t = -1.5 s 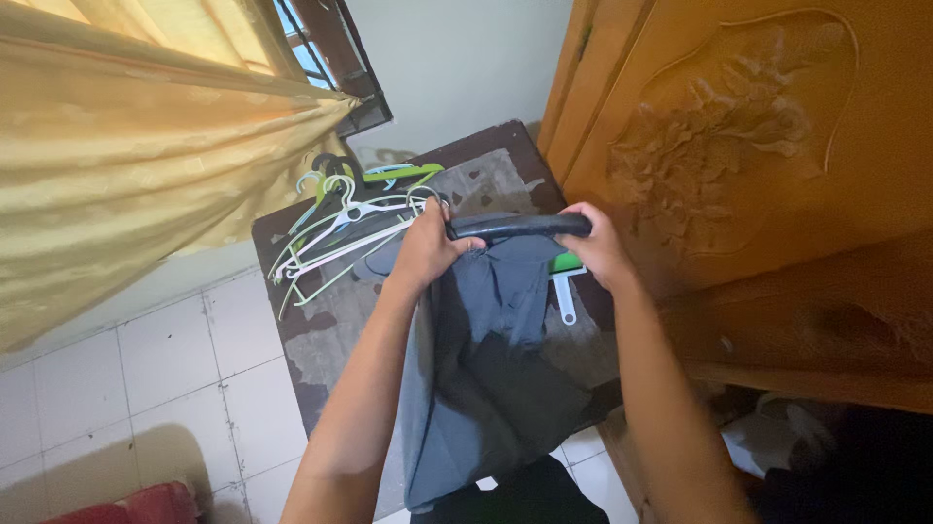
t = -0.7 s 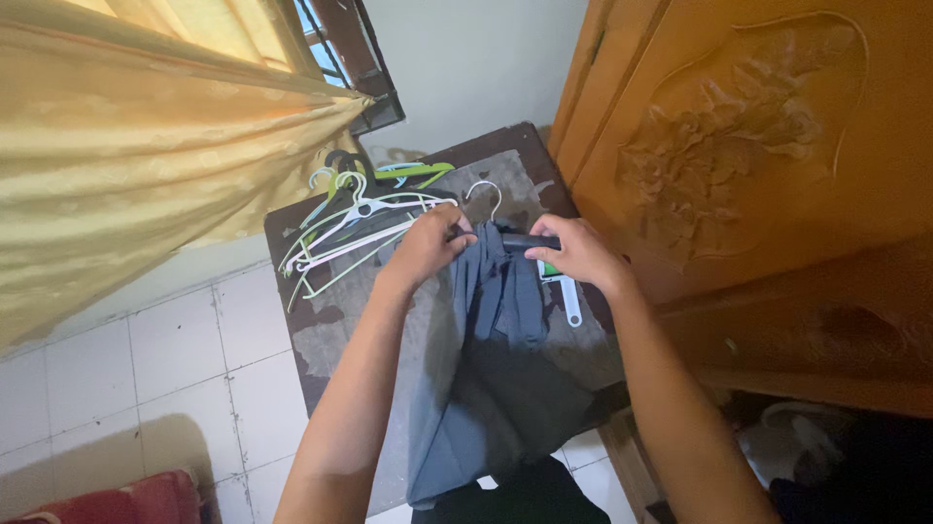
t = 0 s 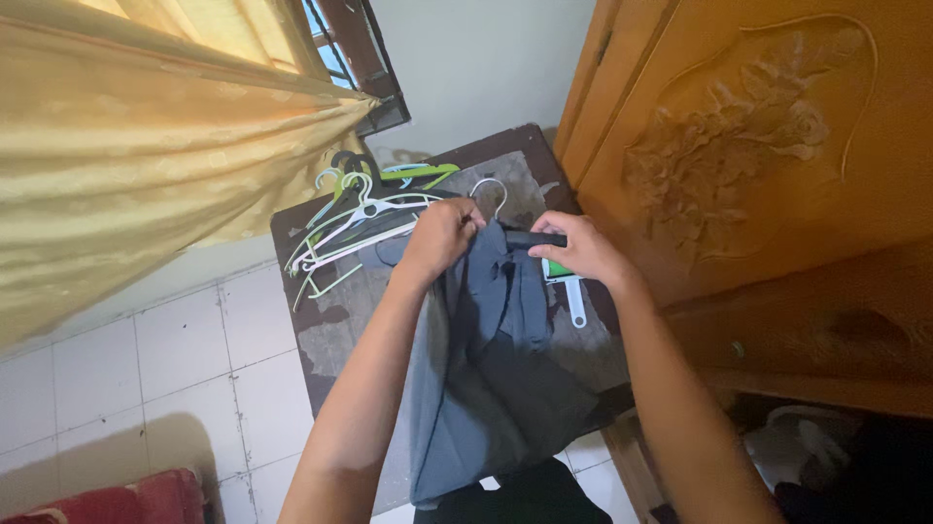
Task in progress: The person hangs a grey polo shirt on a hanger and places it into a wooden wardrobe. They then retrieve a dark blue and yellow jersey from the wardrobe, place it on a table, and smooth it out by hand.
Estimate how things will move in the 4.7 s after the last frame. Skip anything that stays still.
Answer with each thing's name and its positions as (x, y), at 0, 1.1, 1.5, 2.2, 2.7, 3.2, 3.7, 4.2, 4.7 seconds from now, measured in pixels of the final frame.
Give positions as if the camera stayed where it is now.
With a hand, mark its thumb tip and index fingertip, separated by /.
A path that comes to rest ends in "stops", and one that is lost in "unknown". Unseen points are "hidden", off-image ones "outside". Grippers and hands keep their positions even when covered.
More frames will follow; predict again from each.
black hanger with metal hook: (497, 236) (491, 231) (481, 231) (467, 231) (452, 222) (444, 231) stops
left hand: (477, 226)/(479, 220) (492, 230)/(487, 223) (486, 225)/(463, 207) (492, 246)/(448, 195) (487, 237)/(436, 191) (473, 251)/(428, 208) (463, 245)/(420, 202) (451, 228)/(436, 222) (432, 209)/(433, 216)
right hand: (530, 253)/(536, 237) (516, 251)/(519, 230) (507, 247)/(510, 225) (511, 212)/(523, 195) (511, 250)/(515, 250) (546, 234)/(540, 234) (580, 239)/(559, 236) (577, 193)/(554, 214) (581, 201)/(544, 203)

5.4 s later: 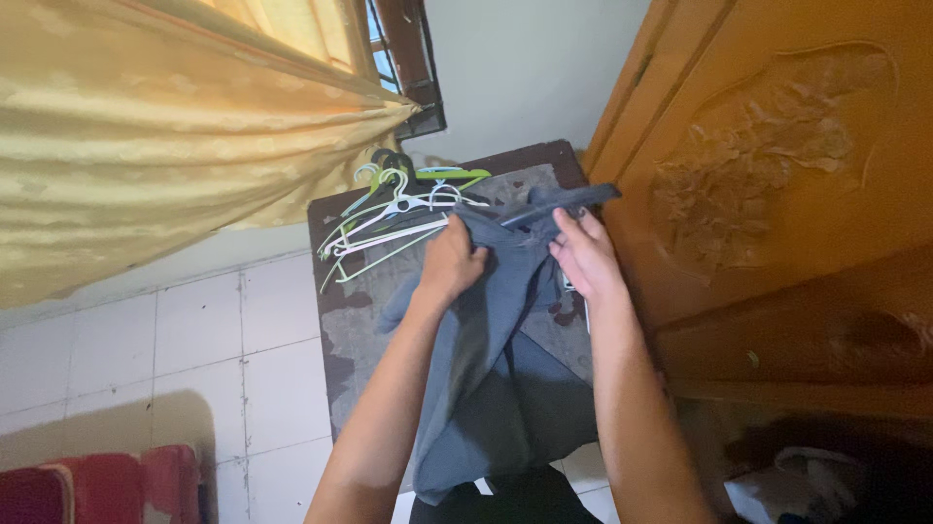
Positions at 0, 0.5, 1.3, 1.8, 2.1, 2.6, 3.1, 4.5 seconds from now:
grey polo shirt: (496, 357) (487, 355) (480, 352) (479, 353) (480, 354) (476, 360) stops
black hanger with metal hook: (493, 230) (461, 220) (489, 225) (500, 224) (499, 225) (480, 230) (444, 220) (456, 236)
left hand: (486, 248)/(458, 227) (455, 238)/(441, 211) (449, 250)/(437, 220) (400, 251)/(402, 220) (373, 235)/(373, 229) (454, 244)/(441, 219) (459, 230)/(435, 222) (454, 253)/(444, 226)
right hand: (558, 214)/(556, 207) (543, 245)/(558, 240) (515, 237)/(520, 228) (533, 236)/(534, 229) (533, 238)/(533, 229) (511, 242)/(513, 230) (532, 230)/(546, 229) (547, 216)/(524, 218)

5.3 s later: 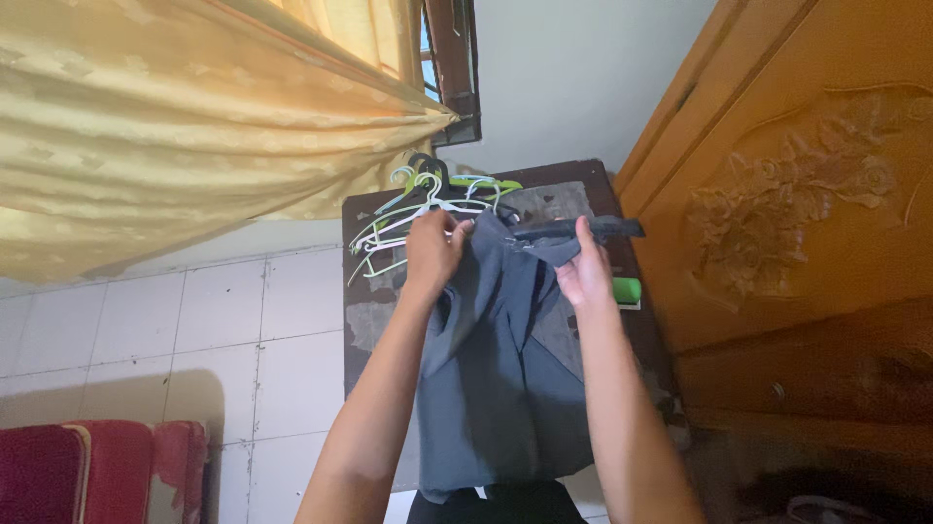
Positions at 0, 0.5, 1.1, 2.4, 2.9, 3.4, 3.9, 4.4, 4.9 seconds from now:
grey polo shirt: (496, 360) (500, 357) (503, 355) (505, 356) (516, 355) (519, 354) (520, 355) (519, 355) (510, 362)
black hanger with metal hook: (507, 233) (514, 233) (507, 229) (527, 228) (551, 223) (566, 223) (570, 225) (567, 225) (513, 241)
left hand: (473, 230)/(454, 229) (466, 236)/(464, 234) (505, 241)/(476, 230) (466, 259)/(462, 255) (460, 288)/(459, 272) (443, 273)/(442, 267) (432, 261)/(432, 261) (428, 265)/(424, 262) (490, 272)/(476, 250)
right hand: (585, 220)/(564, 221) (593, 211)/(566, 215) (567, 210)/(547, 213) (583, 208)/(576, 207) (619, 207)/(608, 206) (634, 211)/(621, 208) (636, 215)/(626, 211) (635, 215)/(629, 211) (564, 215)/(554, 216)

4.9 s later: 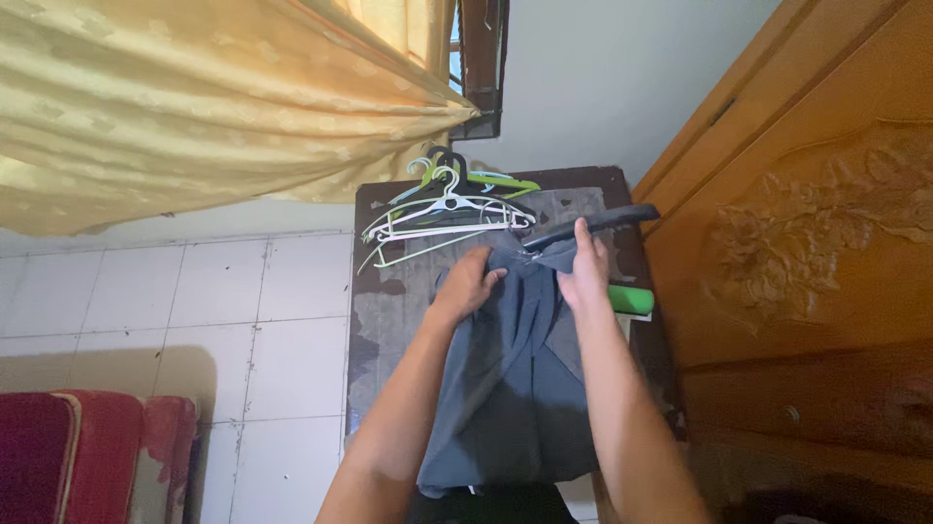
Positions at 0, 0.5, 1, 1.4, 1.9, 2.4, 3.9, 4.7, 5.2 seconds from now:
black hanger with metal hook: (531, 245) (529, 220) (569, 212) (566, 227) (550, 238) (556, 240) stops
pale green plastic hanger: (443, 218) (443, 218) (443, 218) (443, 218) (443, 218) (443, 218) (442, 220) (472, 236) (476, 220)
white plastic hanger: (450, 210) (450, 210) (450, 210) (450, 210) (450, 210) (450, 210) (446, 216) (443, 247) (443, 247)
left hand: (504, 273)/(491, 251) (490, 256)/(490, 231) (456, 265)/(462, 248) (449, 292)/(452, 288) (466, 299)/(447, 278) (531, 269)/(518, 226) (474, 269)/(452, 253) (473, 277)/(461, 263) (481, 232)/(478, 226)
right hand: (584, 222)/(573, 222) (529, 226)/(530, 218) (584, 203)/(584, 211) (583, 218)/(580, 223) (566, 231)/(564, 236) (573, 236)/(568, 240) (478, 229)/(481, 218) (478, 249)/(498, 242) (491, 230)/(500, 225)

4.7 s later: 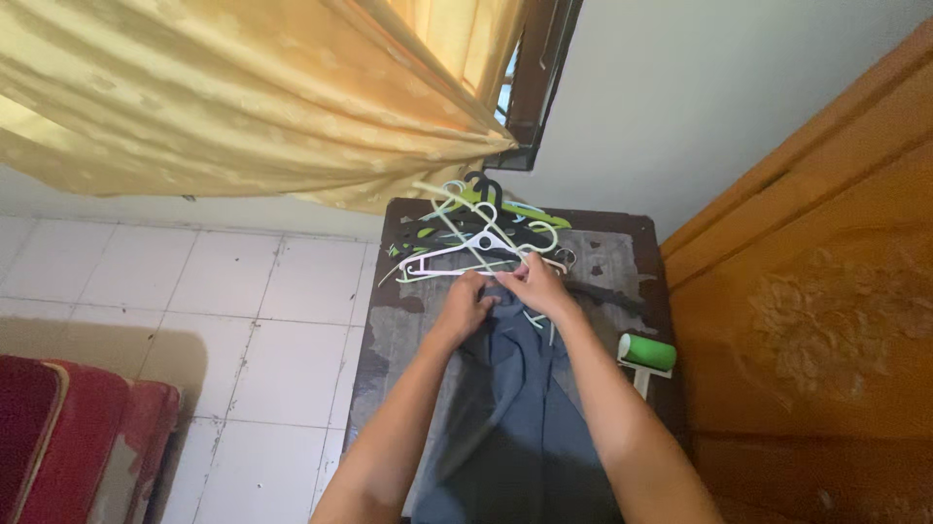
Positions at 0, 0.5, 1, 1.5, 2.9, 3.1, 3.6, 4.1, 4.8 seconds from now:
grey polo shirt: (522, 408) (520, 394) (531, 388) (573, 352) (526, 378) (526, 381) (530, 393) stops
pale green plastic hanger: (510, 262) (533, 246) (644, 214) (879, 162) (706, 353) (708, 355) (633, 338) (661, 347) (629, 329)
left hand: (497, 302)/(488, 286) (519, 260)/(517, 253) (533, 292)/(519, 255) (580, 187)/(568, 140) (501, 227)/(498, 234) (498, 227)/(494, 234) (542, 259)/(554, 248) (528, 279)/(563, 254) (538, 278)/(542, 260)
right hand: (505, 274)/(525, 271) (529, 259)/(537, 256) (612, 205)/(618, 207) (788, 132)/(784, 143) (644, 291)/(632, 294) (648, 294)/(635, 300) (596, 293)/(587, 302) (620, 299)/(609, 306) (601, 284)/(591, 290)

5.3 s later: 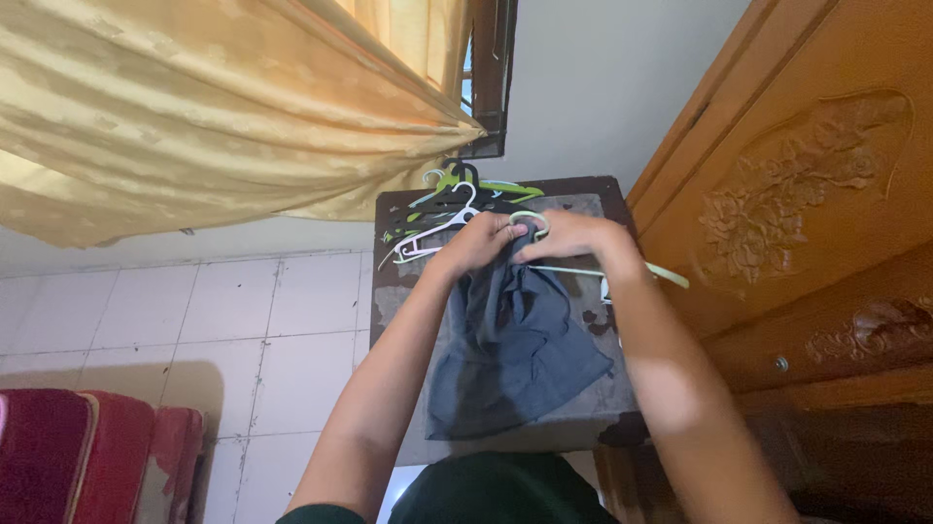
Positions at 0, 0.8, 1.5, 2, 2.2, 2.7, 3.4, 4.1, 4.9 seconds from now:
pale green plastic hanger: (536, 250) (567, 233) (549, 238) (537, 240) (537, 240) (561, 234) (564, 235) (544, 237) (535, 244)
left hand: (524, 232)/(530, 229) (477, 257)/(464, 251) (470, 258)/(472, 238) (496, 246)/(501, 236) (498, 246)/(508, 233) (467, 265)/(455, 254) (455, 243)/(456, 243) (457, 236)/(462, 216) (447, 222)/(441, 191)
right hand: (526, 252)/(530, 248) (550, 223)/(571, 221) (532, 231)/(551, 223) (517, 238)/(547, 229) (516, 238)/(539, 231) (536, 223)/(547, 228) (541, 226)/(543, 220) (524, 222)/(534, 221) (515, 227)/(519, 215)

